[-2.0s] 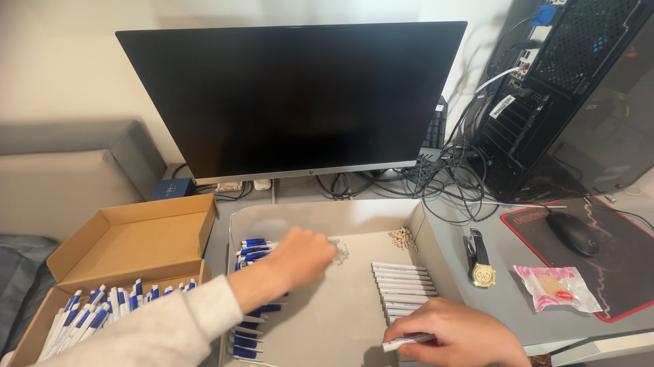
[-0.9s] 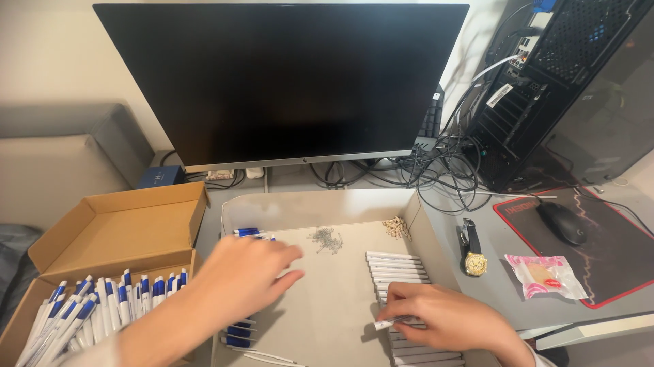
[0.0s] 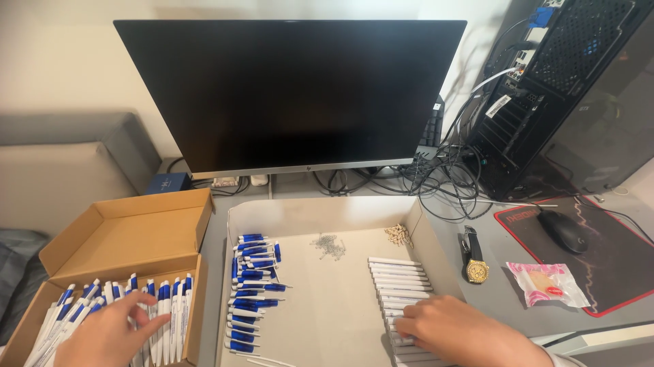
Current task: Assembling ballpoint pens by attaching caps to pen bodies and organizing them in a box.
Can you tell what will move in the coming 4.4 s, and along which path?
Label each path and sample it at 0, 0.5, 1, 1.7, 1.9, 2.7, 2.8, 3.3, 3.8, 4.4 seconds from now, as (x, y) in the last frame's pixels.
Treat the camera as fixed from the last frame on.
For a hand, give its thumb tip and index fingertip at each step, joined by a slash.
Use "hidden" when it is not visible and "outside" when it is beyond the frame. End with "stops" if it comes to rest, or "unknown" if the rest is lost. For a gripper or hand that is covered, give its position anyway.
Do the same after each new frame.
white ballpoint pen with blue cap: hidden (132, 320) (132, 320) (132, 320) (132, 320) (132, 320) (133, 319) (135, 311) (143, 299) (218, 306)
left hand: (168, 314)/(153, 311) (168, 321)/(155, 313) (149, 315)/(132, 312) (146, 318)/(125, 317) (146, 318)/(125, 320) (145, 319)/(121, 331) (143, 318)/(122, 333) (138, 314)/(128, 326) (145, 301)/(135, 313) (235, 314)/(240, 293)
right hand: (417, 337)/(415, 337) (413, 356)/(421, 353) outside outside outside outside outside outside outside outside

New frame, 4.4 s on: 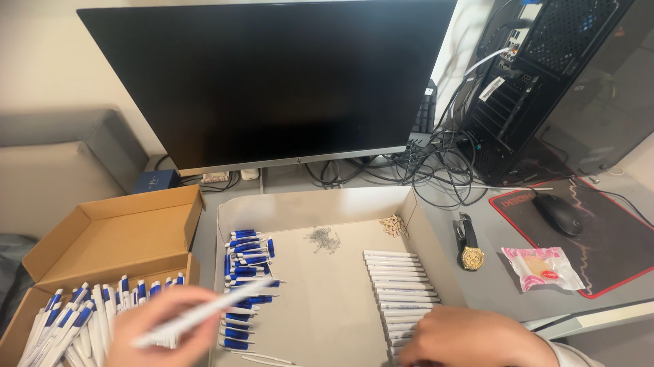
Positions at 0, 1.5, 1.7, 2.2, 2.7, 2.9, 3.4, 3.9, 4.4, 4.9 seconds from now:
white ballpoint pen with blue cap: (202, 313) (342, 319) (349, 325) stops
left hand: (221, 321)/(225, 298) (295, 333)/(304, 314) (302, 338)/(312, 322) (311, 344)/(317, 322) (312, 340)/(310, 327) (312, 341)/(311, 328) (311, 341)/(313, 339) (313, 337)/(316, 327) (314, 342)/(320, 329) (314, 341)/(322, 332)
right hand: outside (389, 319)/(410, 334) (384, 335)/(410, 332) (388, 324)/(412, 341) (389, 325)/(405, 345) (389, 325)/(403, 343) (388, 328)/(408, 340) (389, 324)/(402, 340) (390, 320)/(403, 337) (389, 319)/(405, 336)

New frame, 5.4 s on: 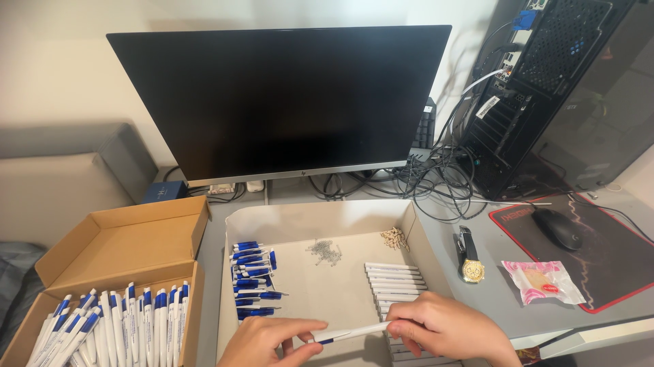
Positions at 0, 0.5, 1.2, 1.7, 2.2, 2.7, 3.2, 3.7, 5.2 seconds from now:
right hand: (389, 326)/(409, 344) (390, 326)/(409, 345) (389, 330)/(401, 341) (389, 333)/(396, 337) (388, 332)/(394, 328) (391, 321)/(403, 337) (390, 319)/(410, 340) (391, 323)/(402, 340) (389, 328)/(394, 332)

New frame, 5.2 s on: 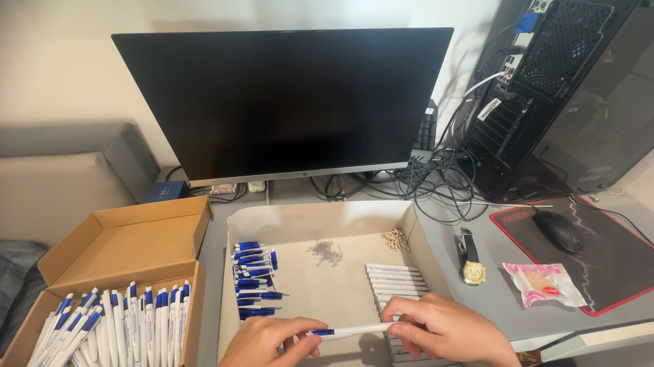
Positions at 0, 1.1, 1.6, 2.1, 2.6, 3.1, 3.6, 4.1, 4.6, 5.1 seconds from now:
left hand: (316, 336)/(326, 330) (316, 347)/(318, 342) (316, 345)/(317, 345) (317, 344)/(317, 346) (316, 343)/(317, 348) (315, 343)/(316, 348) (315, 342)/(318, 347) (316, 343)/(319, 341) (316, 345)/(318, 338) (315, 342)/(317, 349)

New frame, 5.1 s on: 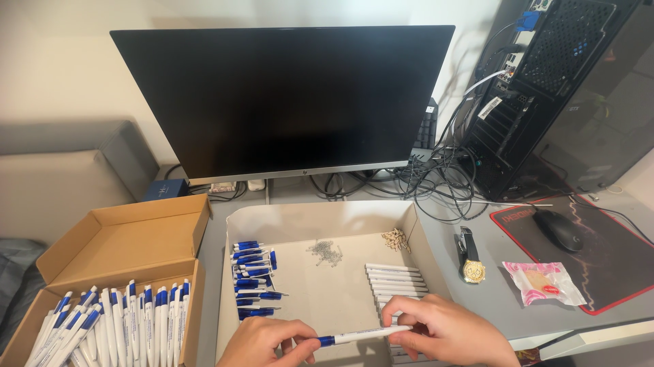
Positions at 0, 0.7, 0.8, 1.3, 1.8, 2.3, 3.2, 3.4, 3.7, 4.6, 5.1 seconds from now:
left hand: (315, 341)/(317, 348) (317, 347)/(315, 327) (316, 345)/(314, 329) (317, 346)/(314, 336) (315, 343)/(315, 342) (316, 340)/(315, 353) (317, 344)/(321, 326) (316, 342)/(317, 326) (316, 345)/(318, 333) (314, 342)/(315, 344) (316, 341)/(316, 347)
right hand: (390, 336)/(394, 331) (391, 323)/(398, 337) (391, 323)/(401, 339) (391, 323)/(399, 339) (390, 332)/(394, 330) (390, 338)/(396, 329) (393, 327)/(395, 333) (392, 324)/(398, 337) (392, 323)/(400, 340) (390, 334)/(393, 332) (390, 335)/(394, 330)

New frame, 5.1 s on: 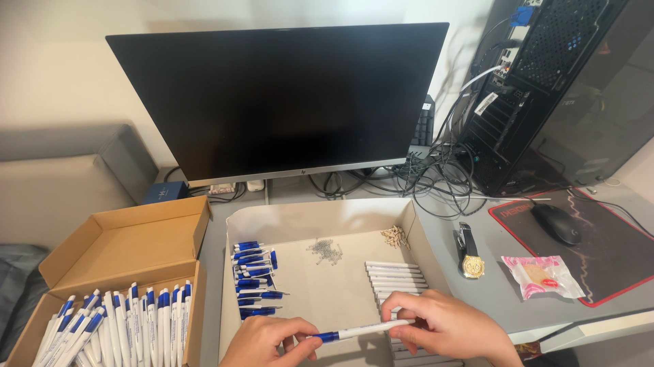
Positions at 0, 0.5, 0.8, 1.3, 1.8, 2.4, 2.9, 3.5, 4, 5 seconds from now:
white ballpoint pen with blue cap: (361, 330) (358, 330) (354, 329) (354, 335) (349, 306) (352, 315) (353, 311) stops
left hand: (317, 339)/(318, 344) (321, 347)/(326, 331) (318, 346)/(321, 332) (315, 354)/(320, 342) (311, 320)/(315, 317) (312, 329)/(317, 330) (311, 321)/(312, 338) (311, 319)/(311, 340) (311, 318)/(311, 341) (305, 308)/(304, 341)
right hand: (390, 332)/(394, 326) (390, 329)/(394, 329) (392, 324)/(396, 332) (395, 326)/(397, 334) (384, 302)/(386, 308) (382, 309)/(385, 314) (381, 310)/(384, 309) (381, 310)/(384, 309) (382, 309)/(375, 312) (383, 308)/(381, 311)

